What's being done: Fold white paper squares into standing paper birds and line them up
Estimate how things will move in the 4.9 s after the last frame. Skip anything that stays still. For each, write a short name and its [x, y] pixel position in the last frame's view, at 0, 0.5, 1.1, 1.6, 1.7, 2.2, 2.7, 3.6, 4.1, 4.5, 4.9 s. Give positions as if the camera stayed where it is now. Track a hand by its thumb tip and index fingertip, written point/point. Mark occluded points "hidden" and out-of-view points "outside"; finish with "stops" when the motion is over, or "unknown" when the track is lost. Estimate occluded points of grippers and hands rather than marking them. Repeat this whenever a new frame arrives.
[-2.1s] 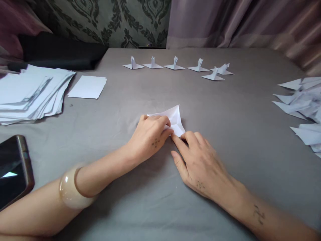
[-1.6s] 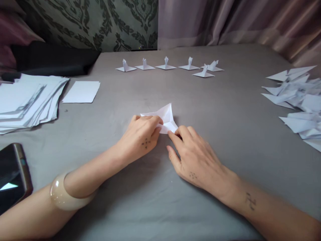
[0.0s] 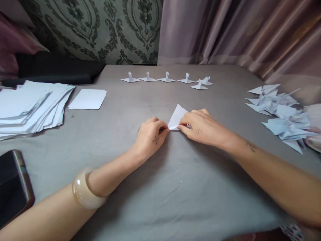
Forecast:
left hand: [167, 129]/[168, 132] [166, 128]/[167, 131] [167, 128]/[165, 130] [161, 128]/[165, 124] [159, 129]/[165, 125] [166, 133]/[178, 133] [168, 134]/[178, 132] [175, 136]/[180, 132] [179, 142]/[181, 132] [179, 144]/[182, 132] [176, 135]/[181, 130]
right hand: [180, 125]/[184, 133] [183, 125]/[185, 130] [183, 125]/[184, 128] stops

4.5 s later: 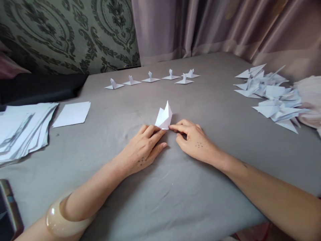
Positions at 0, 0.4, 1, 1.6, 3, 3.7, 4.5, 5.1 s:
partly folded white paper bird: [165, 117] [165, 117] [163, 121] [161, 119] [147, 113] [151, 124] [153, 124] [158, 130]
left hand: [166, 145]/[169, 131] [162, 135]/[168, 130] [164, 133]/[165, 127] [155, 123]/[154, 124] [145, 119]/[145, 119] [147, 120]/[147, 118] [145, 119]/[144, 120] [146, 118]/[147, 123]
right hand: [180, 134]/[167, 128] [180, 125]/[172, 118] [165, 116]/[160, 116] [159, 103]/[158, 100] [152, 113]/[151, 119] [154, 114]/[153, 116] [149, 112]/[151, 116] [154, 115]/[155, 118]

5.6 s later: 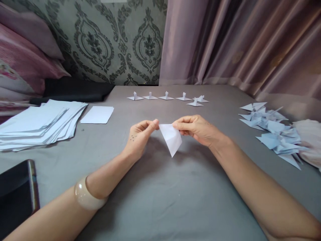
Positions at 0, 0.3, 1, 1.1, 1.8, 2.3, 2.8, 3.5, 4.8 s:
partly folded white paper bird: [171, 138] [162, 123] [167, 137] [167, 138] [167, 138] [167, 137] stops
left hand: [159, 122]/[157, 129] [163, 130]/[157, 126] [170, 151]/[170, 152] [171, 151]/[171, 153] [172, 149]/[171, 152] [169, 148]/[170, 152] [171, 143]/[169, 151] [170, 142]/[169, 147] [168, 144]/[165, 146]
right hand: [173, 125]/[173, 128] [172, 123]/[172, 123] [175, 136]/[174, 131] [179, 136]/[177, 133] [186, 152]/[177, 149] [183, 150]/[179, 152] [182, 147]/[180, 151] [181, 147]/[182, 151] [180, 155]/[172, 151]

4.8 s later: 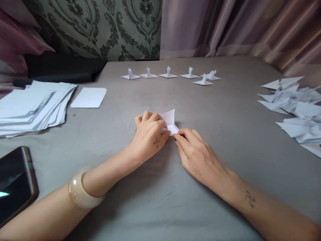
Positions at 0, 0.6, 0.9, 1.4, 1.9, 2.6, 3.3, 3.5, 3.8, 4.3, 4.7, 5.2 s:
partly folded white paper bird: [169, 123] [169, 122] [169, 122] [174, 124] [184, 122] [185, 122] [180, 121] [179, 121] [178, 121] [179, 124] [178, 126] [181, 126]
left hand: [167, 131]/[164, 133] [165, 130]/[164, 131] [164, 129]/[164, 131] [169, 130]/[169, 131] [168, 134]/[170, 128] [172, 136]/[171, 137] [169, 130]/[169, 135] [168, 131]/[169, 136] [168, 132]/[169, 134] [166, 131]/[173, 133] [167, 140]/[171, 142] [168, 139]/[179, 137]
right hand: [181, 144]/[172, 139] [170, 150]/[169, 133] [170, 150]/[168, 135] [182, 138]/[182, 136] [191, 137]/[185, 138] [188, 135]/[188, 140] [192, 126]/[190, 133] [191, 126]/[188, 132] [189, 127]/[187, 130] [188, 130]/[188, 130] [188, 130]/[185, 128] [187, 131]/[184, 128]

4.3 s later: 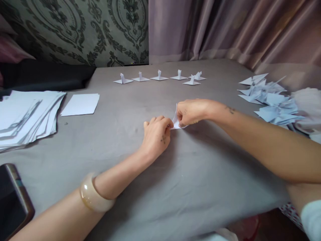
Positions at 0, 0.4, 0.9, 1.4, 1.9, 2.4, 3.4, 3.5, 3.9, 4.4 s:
partly folded white paper bird: [177, 120] [176, 122] [179, 122] [181, 121] [185, 118] [182, 117] [181, 117] [181, 117] [180, 117] [178, 118]
left hand: [165, 129]/[172, 130] [168, 136]/[171, 138] [169, 135]/[178, 132] [177, 136]/[184, 133] [176, 137]/[184, 130] [180, 139]/[184, 132] [175, 136]/[181, 128] [174, 136]/[181, 128] [168, 131]/[175, 121] [161, 127]/[167, 118]
right hand: [186, 125]/[185, 125] [186, 125]/[182, 124] [185, 126]/[181, 124] [182, 117]/[181, 118] [197, 127]/[190, 126] [193, 131]/[184, 127] [186, 138]/[182, 131] [186, 138]/[181, 132] [184, 139]/[179, 130] [184, 139]/[176, 131]

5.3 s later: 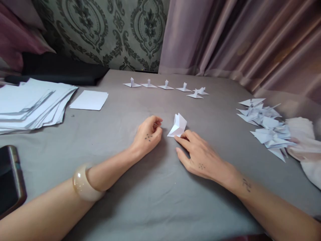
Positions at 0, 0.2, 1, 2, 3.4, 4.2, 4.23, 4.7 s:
partly folded white paper bird: [178, 127] [182, 127] [188, 125] [174, 115] [172, 104] stops
left hand: [158, 129]/[163, 123] [160, 130]/[165, 125] [177, 125]/[179, 125] [170, 110]/[164, 113] [170, 105]/[168, 101] [169, 106]/[169, 104] stops
right hand: [180, 148]/[173, 140] [192, 139]/[187, 137] [196, 133]/[190, 135] [182, 116]/[183, 110] [178, 108]/[176, 103] stops

